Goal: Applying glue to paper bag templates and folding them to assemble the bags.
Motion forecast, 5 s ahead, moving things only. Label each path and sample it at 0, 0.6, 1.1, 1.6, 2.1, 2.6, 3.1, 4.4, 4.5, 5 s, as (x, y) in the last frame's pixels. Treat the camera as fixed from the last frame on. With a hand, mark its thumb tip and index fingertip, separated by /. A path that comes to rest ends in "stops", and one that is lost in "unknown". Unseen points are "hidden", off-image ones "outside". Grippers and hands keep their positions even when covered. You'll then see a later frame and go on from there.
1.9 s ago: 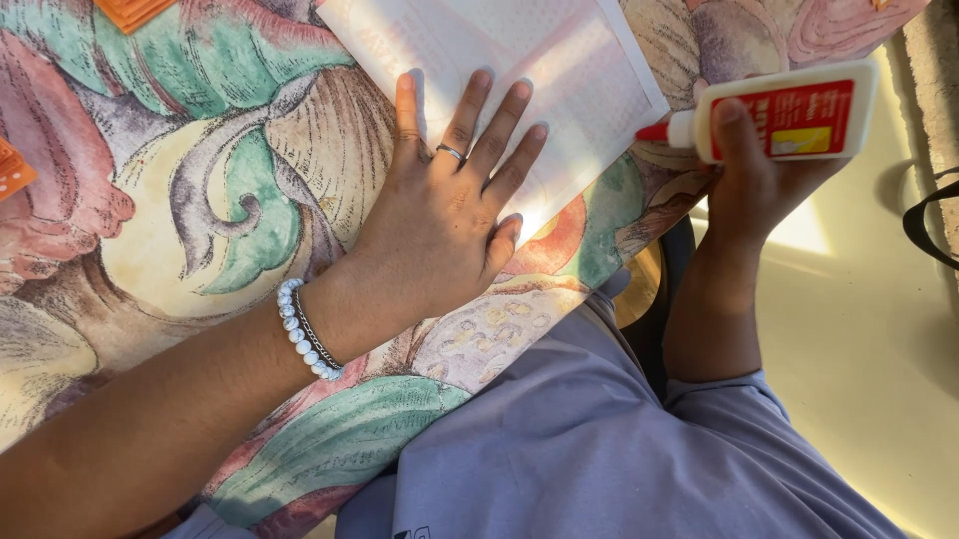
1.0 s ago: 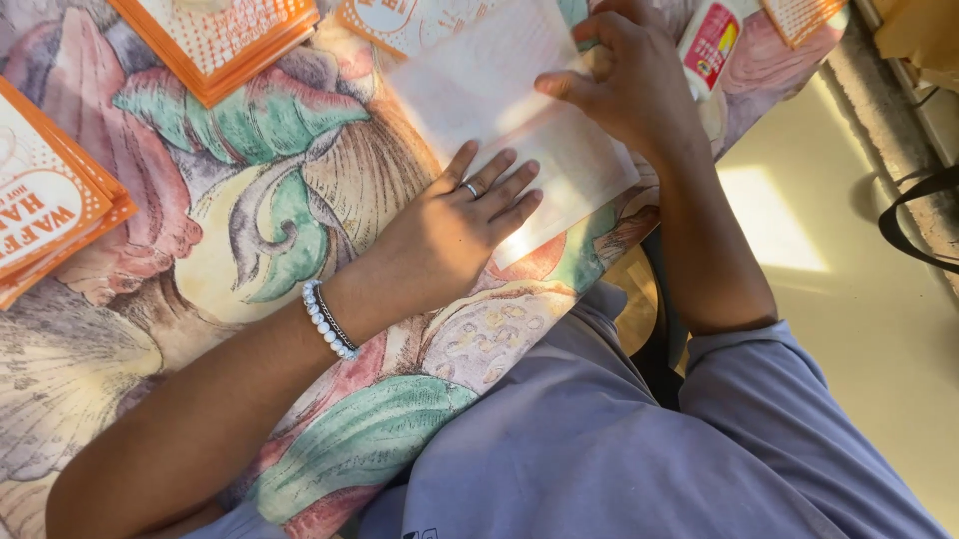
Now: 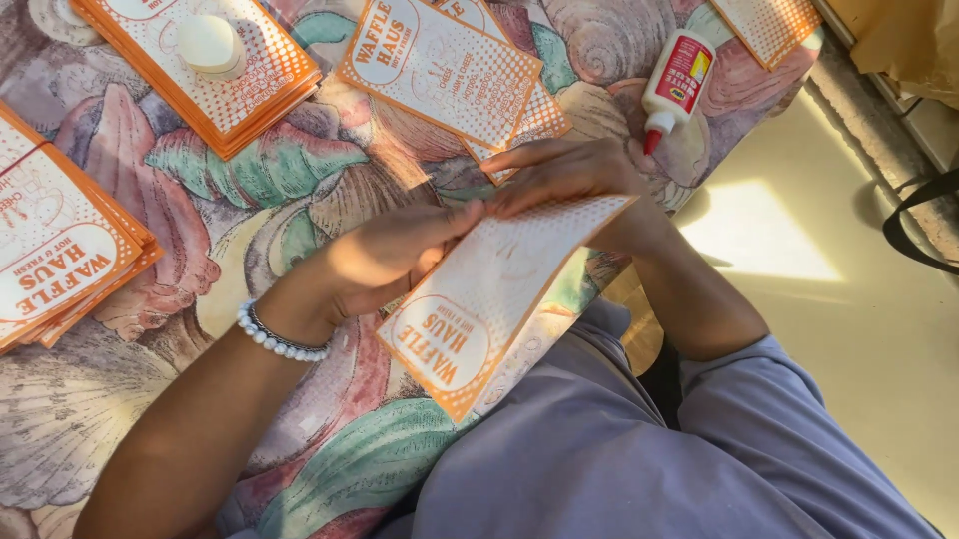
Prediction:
orange and white paper bag template: (494, 292) (526, 196) (516, 212) (522, 214) (518, 222) (487, 231) (481, 190) (524, 192) (525, 195) (531, 199)
left hand: (481, 199)/(508, 261) (466, 191)/(456, 234) (477, 184)/(485, 165) (476, 179)/(469, 149) (460, 172)/(455, 162) (466, 178)/(463, 169) (374, 166)/(366, 158) (430, 167)/(440, 162) (433, 169)/(441, 162) (442, 172)/(454, 171)
right hand: (538, 251)/(506, 214) (623, 219)/(578, 69) (561, 179)/(690, 54) (581, 144)/(740, 33) (587, 152)/(685, 45) (485, 192)/(496, 156) (502, 238)/(518, 183) (598, 133)/(679, 38) (600, 135)/(679, 35) (594, 127)/(646, 46)

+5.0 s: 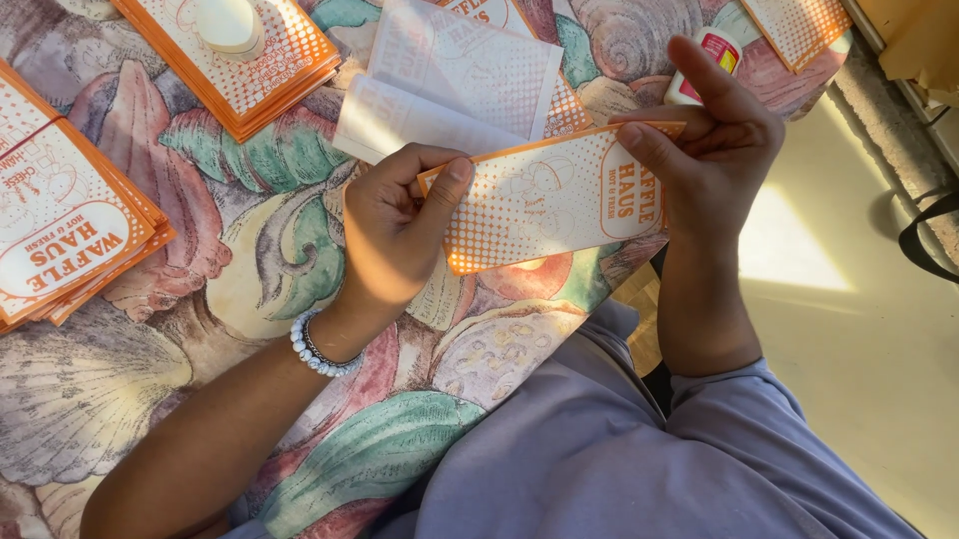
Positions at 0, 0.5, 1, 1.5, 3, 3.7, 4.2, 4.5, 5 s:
orange and white paper bag template: (548, 198) (545, 244) (524, 257) (537, 252) outside outside (805, 19) stops
orange and white paper bag template: (447, 90) (447, 90) (447, 90) (447, 90) (495, 91) (473, 109) (470, 115) (467, 129) (531, 139)
left hand: (461, 167)/(472, 167) (507, 313)/(515, 253) (497, 310)/(499, 251) (485, 330)/(478, 256) (427, 239)/(486, 128) (458, 258)/(486, 144) (453, 259)/(486, 132) (474, 254)/(488, 134) (506, 200)/(537, 134)
right hand: (616, 127)/(674, 46) (563, 187)/(567, 166) (554, 210)/(531, 204) (639, 181)/(623, 176) (743, 9)/outside outside/(773, 5) unknown

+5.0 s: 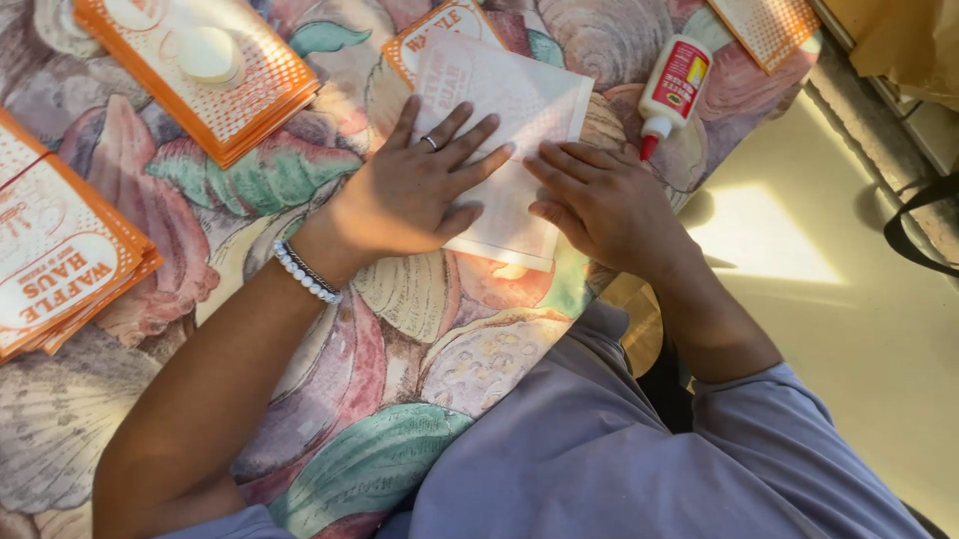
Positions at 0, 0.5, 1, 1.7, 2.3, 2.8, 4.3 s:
white glue bottle with red nozzle: (674, 85) (660, 77) (793, 108) (606, 238) (611, 254) (616, 247) (639, 201)
orange and white paper bag template: (494, 150) (531, 158) (529, 149) (517, 163) (518, 168) (524, 168) (515, 161)
left hand: (484, 208)/(510, 143) (479, 230)/(527, 154) (498, 228)/(541, 149) (507, 257)/(554, 183) stops
right hand: (540, 199)/(533, 162) (634, 92)/(679, 43) (844, 118)/(791, 149) (555, 268)/(571, 225) (562, 262)/(579, 236) (574, 250)/(592, 224) (604, 198)/(628, 183)

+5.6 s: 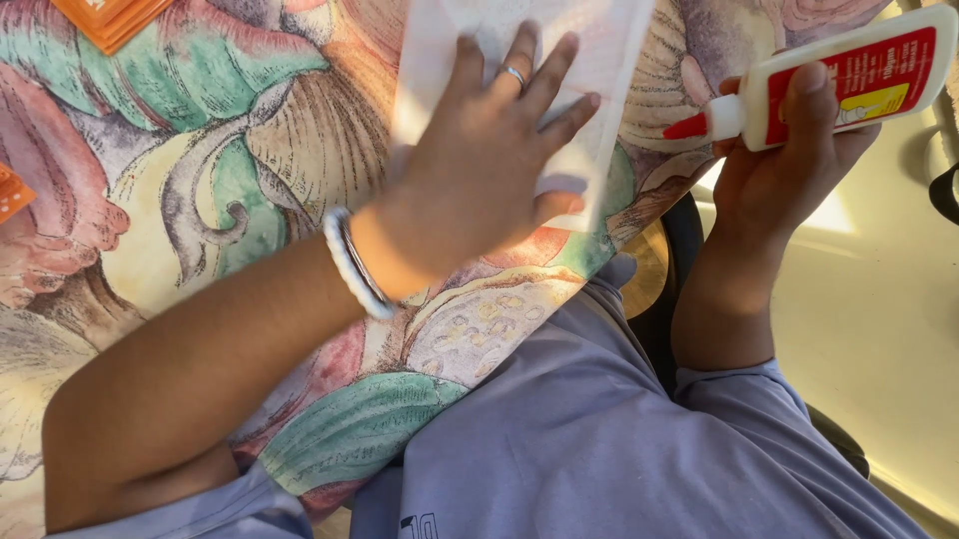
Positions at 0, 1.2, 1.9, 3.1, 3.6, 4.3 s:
white glue bottle with red nozzle: (832, 85) (632, 231) (654, 211) (709, 160) (741, 163) (693, 178)
orange and white paper bag template: (517, 97) (502, 100) (501, 116) (498, 79) (532, 100) (520, 91)
left hand: (576, 204)/(598, 95) (533, 224)/(556, 143) (528, 222)/(554, 146) (526, 228)/(554, 144) (526, 224)/(549, 128) (524, 225)/(541, 106)
right hand: (804, 71)/(821, 73) (588, 216)/(614, 203) (605, 197)/(635, 202) (662, 148)/(684, 144) (694, 145)/(728, 146) (636, 171)/(676, 144)

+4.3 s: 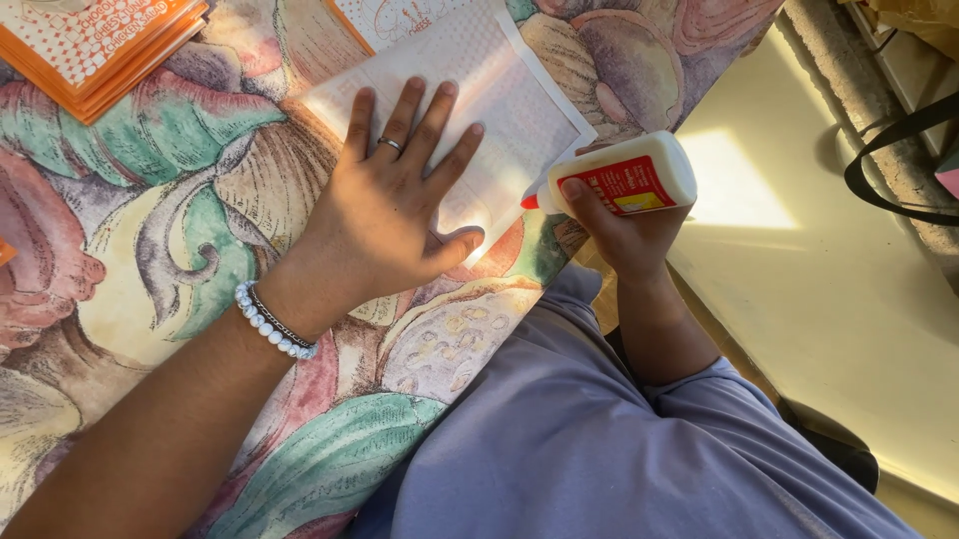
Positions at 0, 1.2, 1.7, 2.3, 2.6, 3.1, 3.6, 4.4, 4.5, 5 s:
white glue bottle with red nozzle: (619, 178) (640, 157) (599, 201) (620, 173) (643, 151) (652, 147) (688, 112) outside outside outside
orange and white paper bag template: (457, 120) (438, 114) (443, 124) (448, 120) (443, 123) (463, 140) (466, 140) (455, 126) (473, 159) (484, 200)
left hand: (478, 237)/(477, 131) (476, 235)/(472, 127) (477, 236)/(473, 126) (478, 233)/(477, 124) (476, 232)/(474, 122) (476, 234)/(469, 124) (479, 232)/(473, 123) (487, 255)/(485, 155) (488, 262)/(490, 180) (472, 247)/(496, 215)
right hand: (570, 178)/(600, 151) (595, 154)/(622, 147) (559, 199)/(582, 179) (576, 164)/(603, 155) (602, 147)/(631, 135) (627, 130)/(653, 146) (656, 104)/(673, 120) outside outside (502, 84)/outside

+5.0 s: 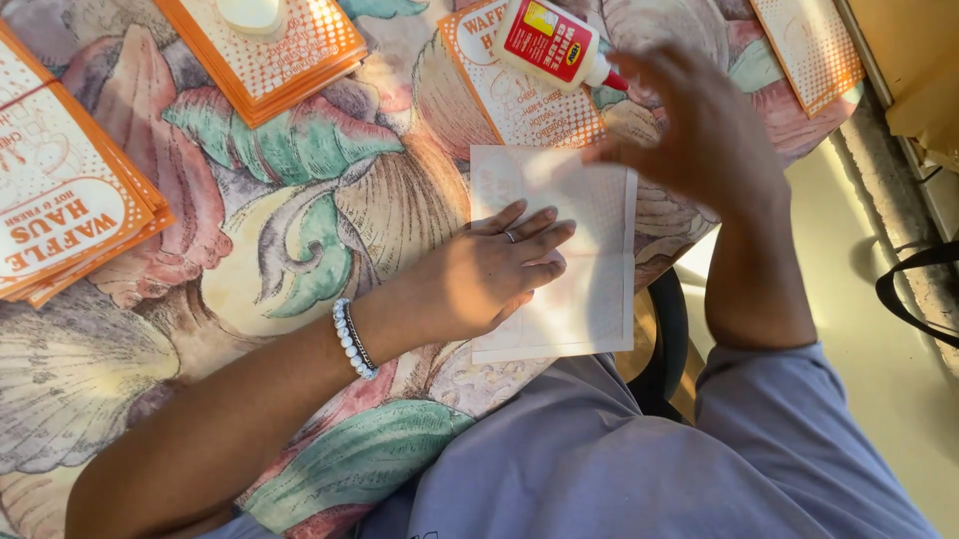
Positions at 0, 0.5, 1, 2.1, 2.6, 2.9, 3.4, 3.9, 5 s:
orange and white paper bag template: (551, 252) (566, 254) (533, 343) (595, 260) (595, 278) (589, 279) (561, 264) (552, 250) (585, 228)
left hand: (533, 290)/(559, 266) (550, 284)/(577, 206) (557, 227)/(567, 279) (564, 239)/(564, 220) (561, 231)/(564, 219) (555, 231)/(555, 216) (540, 204)/(538, 195) (540, 208)/(535, 139) (528, 197)/(524, 188)
right hand: (587, 158)/(609, 56) (622, 190)/(646, 179) (597, 274)/(581, 282) (642, 239)/(796, 136) (670, 240)/(815, 141) (667, 229)/(804, 136) (577, 195)/(582, 194) (590, 261)/(603, 144) (662, 189)/(741, 109)

